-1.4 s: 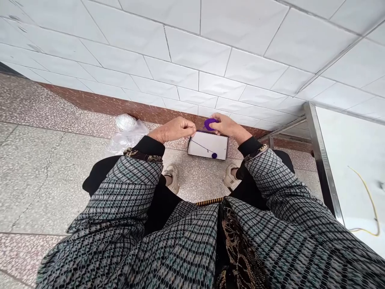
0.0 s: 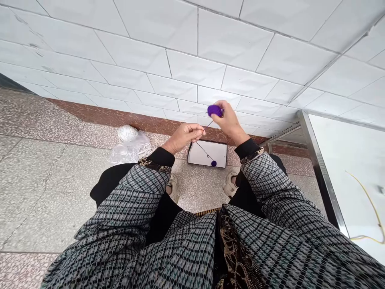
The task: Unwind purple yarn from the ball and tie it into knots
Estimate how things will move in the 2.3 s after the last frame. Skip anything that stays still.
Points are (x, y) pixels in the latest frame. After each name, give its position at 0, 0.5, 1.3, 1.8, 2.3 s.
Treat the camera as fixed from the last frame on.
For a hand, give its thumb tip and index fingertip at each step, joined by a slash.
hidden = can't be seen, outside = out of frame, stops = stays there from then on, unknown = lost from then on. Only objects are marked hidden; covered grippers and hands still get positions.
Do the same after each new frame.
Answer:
large purple yarn ball: (215, 112) (208, 116) (205, 142) (207, 135) (212, 149)
small purple yarn ball: (214, 164) (214, 164) (211, 158) (223, 157) (218, 162)
left hand: (205, 132)/(203, 134) (207, 137)/(204, 141) (202, 135)/(198, 139) (203, 143)/(198, 147) (197, 143)/(196, 143)
right hand: (211, 116)/(212, 108) (204, 119)/(209, 113) (205, 142)/(201, 136) (206, 139)/(203, 134) (214, 152)/(205, 150)

